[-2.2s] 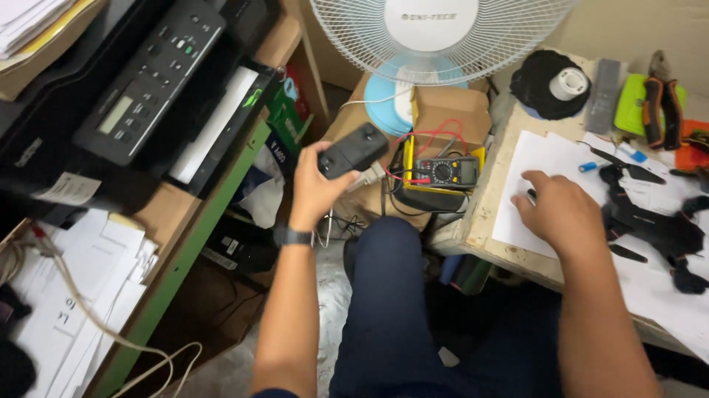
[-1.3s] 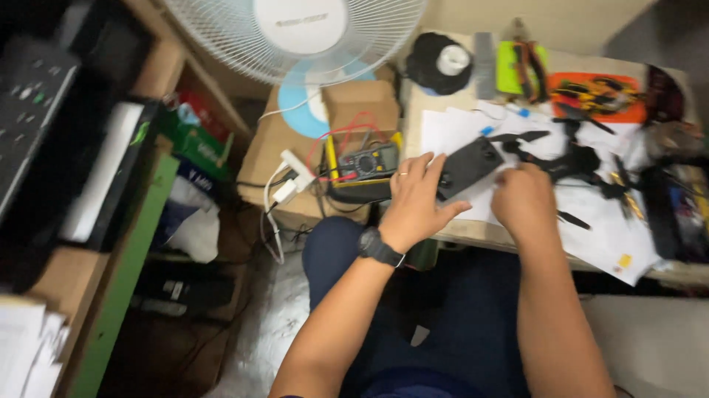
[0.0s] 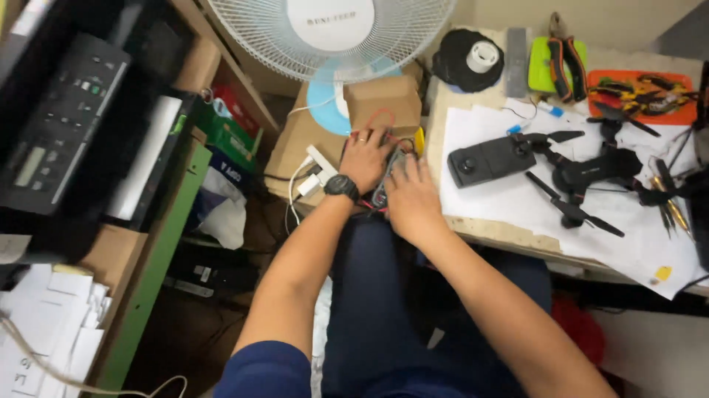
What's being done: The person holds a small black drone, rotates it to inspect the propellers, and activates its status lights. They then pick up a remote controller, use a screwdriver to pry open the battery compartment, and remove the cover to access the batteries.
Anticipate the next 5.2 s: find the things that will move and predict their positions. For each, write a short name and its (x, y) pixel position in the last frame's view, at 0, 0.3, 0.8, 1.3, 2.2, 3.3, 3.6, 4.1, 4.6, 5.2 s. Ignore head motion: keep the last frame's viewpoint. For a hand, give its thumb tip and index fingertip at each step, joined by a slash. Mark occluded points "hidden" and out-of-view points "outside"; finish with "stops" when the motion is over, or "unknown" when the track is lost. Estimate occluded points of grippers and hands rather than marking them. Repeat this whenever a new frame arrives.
grey multimeter with test leads: (389, 179) (397, 165) (384, 149) (378, 160) (463, 220) (472, 232) (471, 238) (465, 237) (443, 224) (426, 213)
left hand: (383, 156)/(396, 142) (381, 154)/(394, 143) (383, 137)/(373, 129) (346, 141)/(404, 136) (436, 199)/(471, 198) (451, 213)/(475, 222) (447, 215)/(480, 225) (436, 216)/(462, 214) (450, 232)/(442, 194) (437, 207)/(432, 185)
right hand: (390, 213)/(389, 179) (388, 194)/(385, 171) (386, 178)/(377, 154) (405, 204)/(409, 171) (488, 241)/(488, 231) (522, 233)/(517, 220) (506, 242)/(501, 231) (502, 245)/(495, 235) (468, 234)/(461, 223) (698, 196)/(694, 177)

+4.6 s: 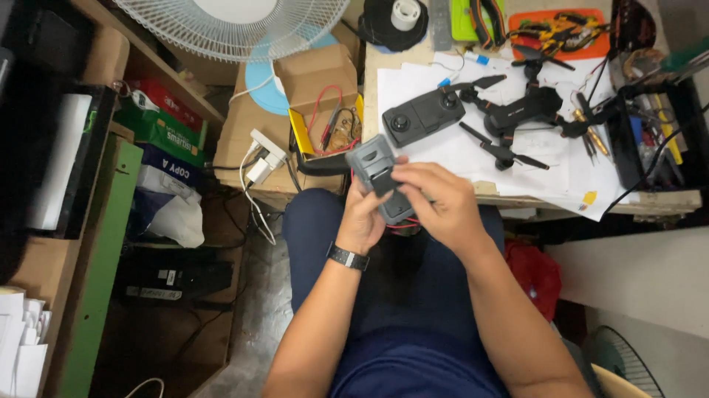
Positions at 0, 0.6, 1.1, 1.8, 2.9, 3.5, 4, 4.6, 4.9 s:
grey multimeter with test leads: (382, 179) (372, 174) (397, 163) (396, 159) (406, 159) (401, 151) (390, 141) stops
black precision screwdriver: hidden hidden hidden hidden (563, 57) (473, 117) (468, 130) (445, 148) (440, 153)
left hand: (394, 188)/(383, 152) (381, 166)/(375, 146) (402, 157)/(398, 131) (400, 158)/(399, 129) (414, 154)/(412, 127) (412, 149)/(402, 121) (395, 138)/(397, 113) (398, 142)/(397, 117) (405, 145)/(404, 127)
right hand: (402, 184)/(392, 174) (614, 116)/(608, 99) (627, 115)/(607, 118) (625, 127)/(610, 116) (565, 57)/(566, 45) (473, 125)/(465, 109) (472, 132)/(488, 106) (449, 150)/(456, 128) (433, 154)/(437, 135)

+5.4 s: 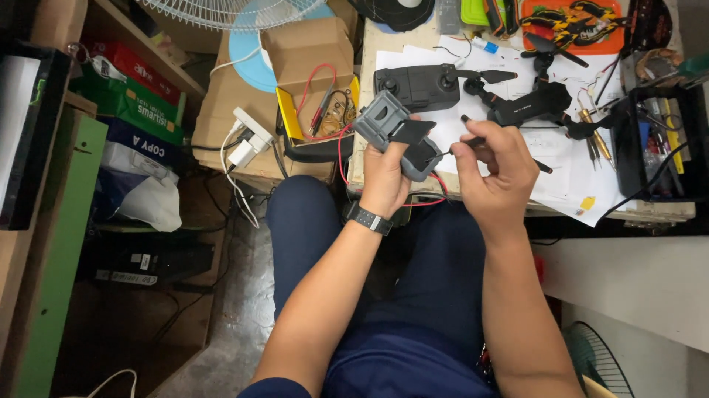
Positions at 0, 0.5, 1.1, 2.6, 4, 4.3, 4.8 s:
grey multimeter with test leads: (398, 135) (396, 134) (400, 134) (412, 138) stops
black precision screwdriver: (470, 144) (466, 147) (459, 158) (458, 162) (463, 157) (465, 151) (469, 141)
left hand: (414, 131)/(411, 115) (414, 125)/(408, 112) (419, 130)/(412, 116) (411, 137)/(423, 118) stops
right hand: (458, 141)/(472, 121) (459, 146)/(465, 136) (457, 159)/(458, 164) (443, 169)/(435, 151) (439, 161)/(450, 149) (444, 162)/(451, 142) (446, 160)/(453, 135)

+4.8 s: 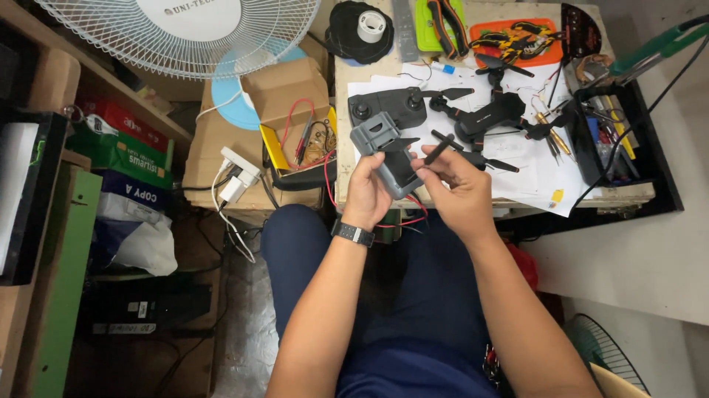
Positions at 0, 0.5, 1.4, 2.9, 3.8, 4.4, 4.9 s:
grey multimeter with test leads: (388, 155) (387, 156) (367, 152) (205, 230) (193, 212) (261, 177) (353, 185)
black precision screwdriver: (435, 153) (439, 155) hidden hidden hidden (407, 216) (470, 206)
left hand: (388, 157)/(395, 138) (388, 159)/(393, 139) (379, 151)/(379, 151) (220, 228)/(210, 214) (206, 211)/(195, 205) (259, 192)/(255, 148) (359, 191)/(357, 160)
right hand: (418, 172)/(420, 149) (423, 172)/(426, 153) (405, 184)/(379, 183) (336, 285)/(330, 260) (310, 283)/(308, 282) (392, 227)/(370, 199) (429, 212)/(440, 201)

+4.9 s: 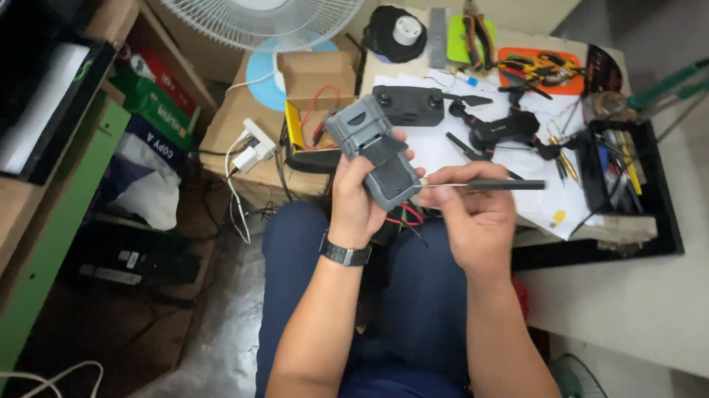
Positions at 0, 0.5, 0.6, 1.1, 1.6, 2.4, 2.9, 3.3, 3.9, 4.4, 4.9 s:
grey multimeter with test leads: (373, 153) (348, 165) (349, 163) (355, 164) (366, 171) (368, 175) (367, 179) (357, 182) (336, 183) (328, 181) (330, 182)
black precision screwdriver: (487, 185) (432, 200) (430, 212) (427, 225) (445, 222) (433, 223) (429, 230) (476, 193) (405, 192) (396, 199) (391, 199)
left hand: (378, 158)/(382, 130) (357, 166)/(349, 145) (357, 162)/(350, 144) (351, 155)/(364, 145) (367, 178)/(368, 152) (349, 162)/(374, 154) (356, 164)/(381, 163) (346, 163)/(375, 167) (322, 166)/(352, 170) (313, 167)/(345, 164) (318, 163)/(351, 169)
right hand: (445, 185)/(458, 176) (392, 204)/(400, 200) (390, 205)/(396, 205) (393, 200)/(397, 201) (406, 196)/(414, 198) (398, 198)/(405, 198) (393, 202)/(400, 205) (438, 189)/(437, 186) (406, 206)/(418, 171) (399, 206)/(396, 176) (394, 208)/(386, 177)

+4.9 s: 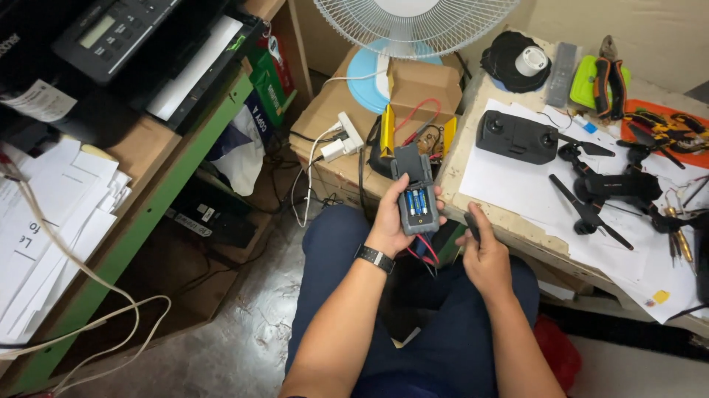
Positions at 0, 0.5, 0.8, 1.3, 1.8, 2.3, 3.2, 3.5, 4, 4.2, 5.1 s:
grey multimeter with test leads: (414, 193) (416, 193) (415, 193) (415, 192) (415, 195) (438, 210) (443, 214) (462, 220) (430, 209) (428, 208) (433, 205)
black precision screwdriver: (472, 226) (471, 226) (471, 225) (472, 226) (502, 233) (471, 249) (469, 254) (501, 241) (503, 221) (516, 221) (491, 211)
left hand: (409, 173)/(438, 186) (408, 173)/(438, 185) (408, 173)/(439, 186) (408, 174)/(438, 185) (416, 183)/(433, 190) (434, 196)/(450, 190) (419, 184)/(450, 189) (466, 236)/(477, 198) (442, 202)/(446, 198) (438, 199)/(443, 197) (444, 197)/(440, 192)
right hand: (472, 235)/(473, 203) (471, 235)/(472, 205) (470, 235)/(471, 205) (472, 234)/(471, 205) (486, 224)/(484, 205) (459, 244)/(459, 232) (458, 257)/(453, 242) (490, 242)/(477, 237) (497, 239)/(489, 222) (489, 229)/(500, 211) (469, 220)/(534, 189)

